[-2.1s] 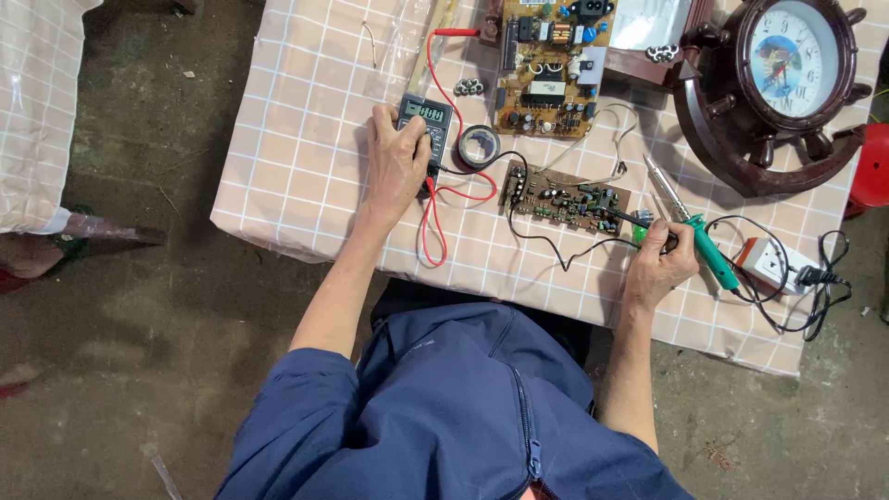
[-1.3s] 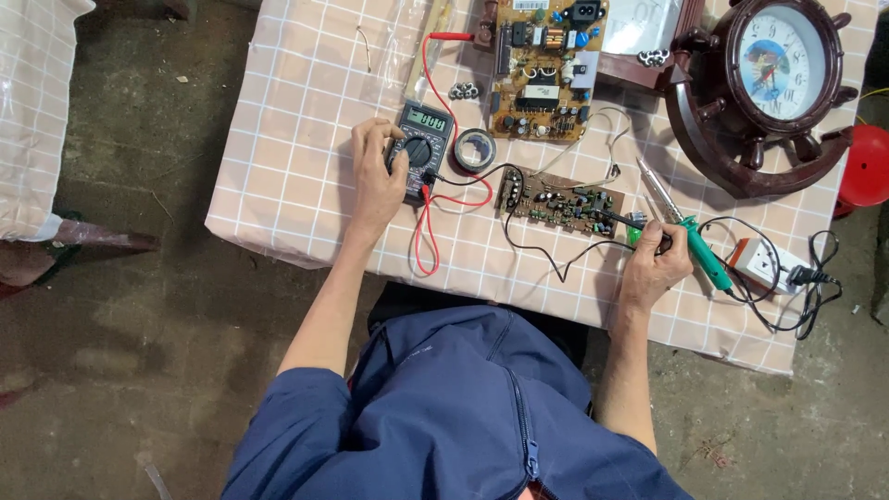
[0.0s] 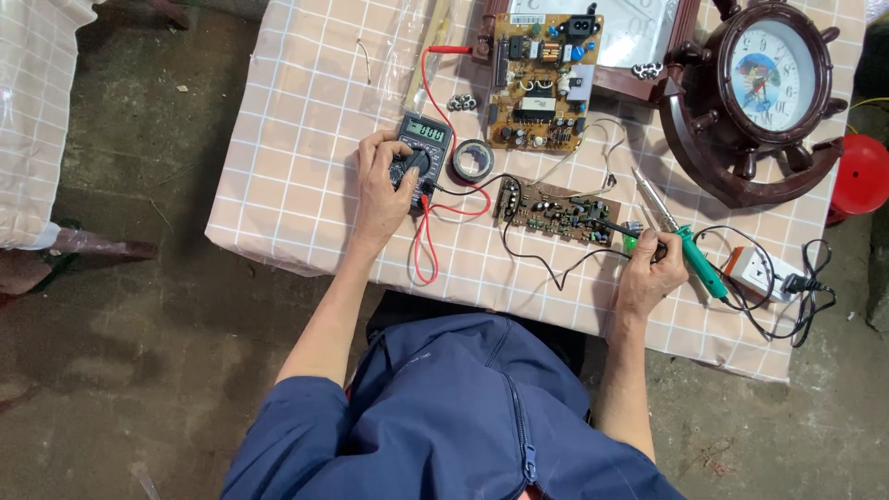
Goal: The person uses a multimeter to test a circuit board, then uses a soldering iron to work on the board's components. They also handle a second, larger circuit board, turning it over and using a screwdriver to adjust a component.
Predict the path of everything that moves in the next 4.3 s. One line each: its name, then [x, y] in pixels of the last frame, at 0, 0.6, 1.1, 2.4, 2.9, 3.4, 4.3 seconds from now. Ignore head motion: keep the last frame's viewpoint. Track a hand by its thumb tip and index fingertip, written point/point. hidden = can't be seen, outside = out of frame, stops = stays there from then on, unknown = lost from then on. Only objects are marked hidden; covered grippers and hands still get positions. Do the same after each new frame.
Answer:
left hand: [416, 172]/[408, 155] [408, 160]/[409, 153] [420, 167]/[411, 154] [372, 153]/[375, 136] [351, 187]/[352, 175] [357, 192]/[361, 185] [357, 192]/[361, 187]

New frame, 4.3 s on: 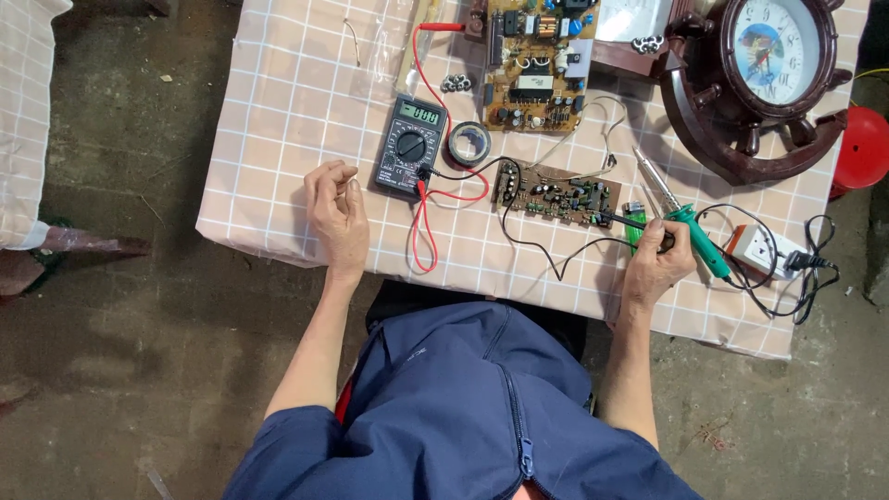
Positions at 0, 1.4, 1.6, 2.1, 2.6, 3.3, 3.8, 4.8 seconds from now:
black digital multimeter: [411, 146] [411, 146] [411, 146] [415, 142] [413, 147] [414, 145] [412, 146] [366, 135]
black test probe: [636, 225] [634, 223] [636, 223] [636, 224] [635, 223] [634, 222] [635, 224] [653, 247]
left hand: [351, 178]/[355, 173] [353, 151]/[345, 131] [360, 151]/[354, 133] [404, 144]/[400, 147] [426, 153]/[387, 106] [424, 145]/[400, 150] [418, 138]/[400, 151] [377, 133]/[361, 142]
right hand: [659, 217]/[650, 227] [658, 213]/[650, 223] [659, 214]/[650, 225] [659, 214]/[650, 227] [659, 215]/[650, 227] [659, 213]/[651, 224] [660, 216]/[652, 228] [662, 263]/[665, 274]

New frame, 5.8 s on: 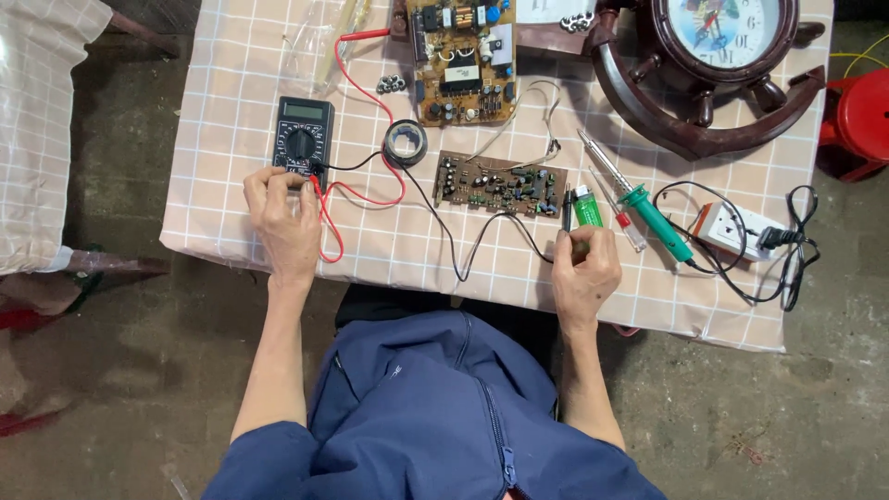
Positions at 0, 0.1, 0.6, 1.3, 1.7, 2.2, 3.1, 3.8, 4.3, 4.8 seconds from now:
black test probe: [567, 215] [562, 215] [566, 216] [599, 204] [456, 126] [318, 33] [330, 40] stops
small brown circuit board: [500, 186] [500, 186] [500, 186] [500, 186] [500, 186] [500, 186] [500, 186] [502, 183] [499, 193] [461, 197]
left hand: [304, 185]/[302, 184] [304, 184]/[300, 183] [277, 160]/[274, 158] [268, 152]/[265, 151] [346, 168]/[331, 132] [266, 46]/[264, 49] [296, 51]/[299, 38] [460, 195]/[458, 159] [457, 217]/[462, 172] [419, 219]/[422, 174]
right hand: [567, 232]/[571, 242] [560, 233]/[564, 244] [563, 227]/[570, 235] [561, 229]/[562, 214] [356, 153]/[375, 136] [469, 193]/[481, 175] [493, 368]/[442, 358] [456, 311]/[433, 322] [647, 257]/[648, 246] [652, 243]/[679, 226]

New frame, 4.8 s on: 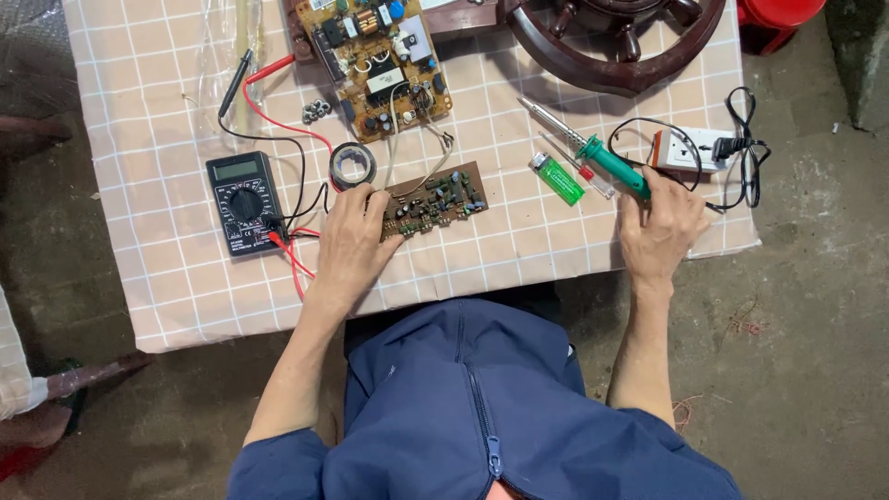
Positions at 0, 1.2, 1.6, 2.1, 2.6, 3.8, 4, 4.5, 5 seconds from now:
green soldering iron: [594, 151] [546, 192] [531, 182] [575, 185] [461, 230] [502, 258] [488, 231] [528, 236] [525, 171]
left hand: [395, 242]/[384, 200] [405, 237]/[395, 191] [407, 235]/[401, 182] [407, 233]/[404, 178] [459, 262]/[440, 189] [499, 251]/[512, 256] [462, 213]/[489, 218] [497, 220]/[520, 216] [384, 231]/[383, 221]
right hand: [623, 193]/[643, 171] [557, 231]/[586, 206] [554, 217]/[561, 205] [601, 220]/[600, 206] [509, 252]/[502, 234] [728, 136]/[731, 159] [764, 153]/[771, 159] [555, 269]/[553, 218] [531, 168]/[523, 166]

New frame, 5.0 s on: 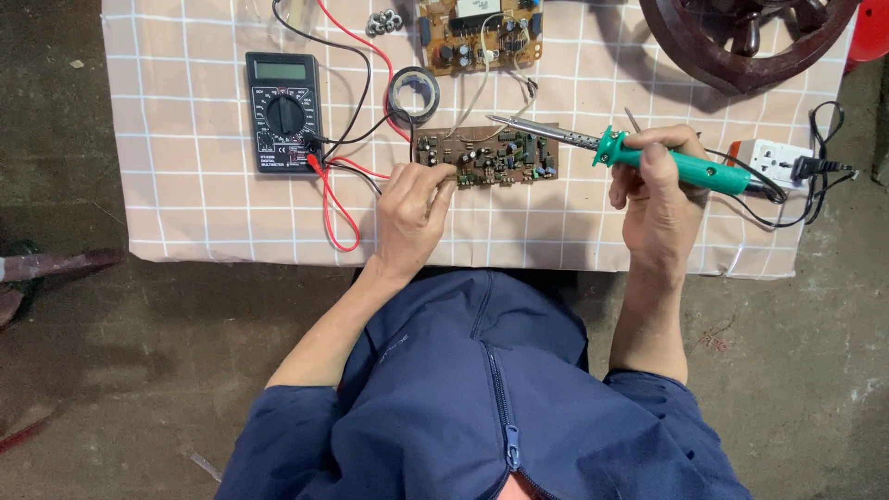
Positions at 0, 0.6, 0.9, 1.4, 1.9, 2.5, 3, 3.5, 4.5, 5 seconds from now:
green soldering iron: [614, 149] [606, 151] [589, 142] [569, 125] [555, 122] [525, 132] [518, 130] [517, 119] [557, 142] [559, 149]
left hand: [451, 180]/[456, 170] [461, 169]/[460, 152] [458, 168]/[458, 153] [441, 142]/[448, 134] [438, 140]/[446, 134] [439, 141]/[445, 136] [439, 140]/[443, 135] [438, 143]/[444, 138] [445, 144]/[446, 145] [447, 133]/[451, 143]
right hand: [652, 149]/[634, 143] [642, 119]/[636, 137] [624, 110]/[620, 130] [593, 95]/[592, 128] [575, 90]/[581, 119] [535, 104]/[543, 129] [530, 95]/[540, 123] [528, 78]/[543, 117] [579, 114]/[582, 137] [575, 119]/[582, 146]

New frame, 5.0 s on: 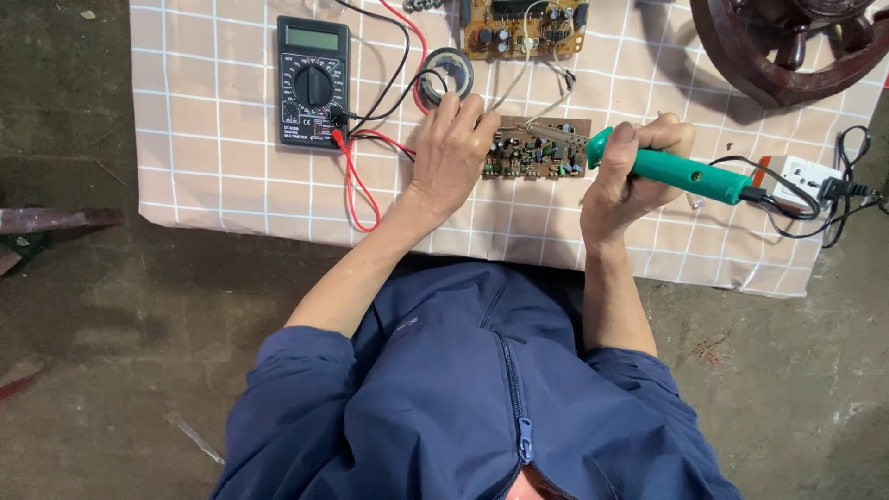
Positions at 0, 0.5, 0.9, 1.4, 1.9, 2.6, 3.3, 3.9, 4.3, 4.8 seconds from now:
green soldering iron: [603, 149] [591, 147] [653, 165] [654, 173] [639, 161] [597, 137] [586, 133] stops
thin grey wire: [546, 110] [546, 110] [553, 104] [559, 102] [547, 95] [506, 81] [505, 91] stops
left hand: [479, 122]/[483, 132] [465, 115]/[478, 132] [502, 107]/[517, 115] [500, 111]/[525, 126] [505, 109]/[514, 108] [475, 115]/[482, 114] [469, 121]/[486, 115] stops
right hand: [626, 120]/[627, 148] [617, 124]/[618, 147] [691, 145]/[685, 169] [692, 154]/[687, 176] [677, 140]/[670, 168] [628, 109]/[623, 136] [616, 103]/[613, 134] [618, 106]/[617, 133] [611, 103]/[610, 133] [610, 103]/[608, 133]

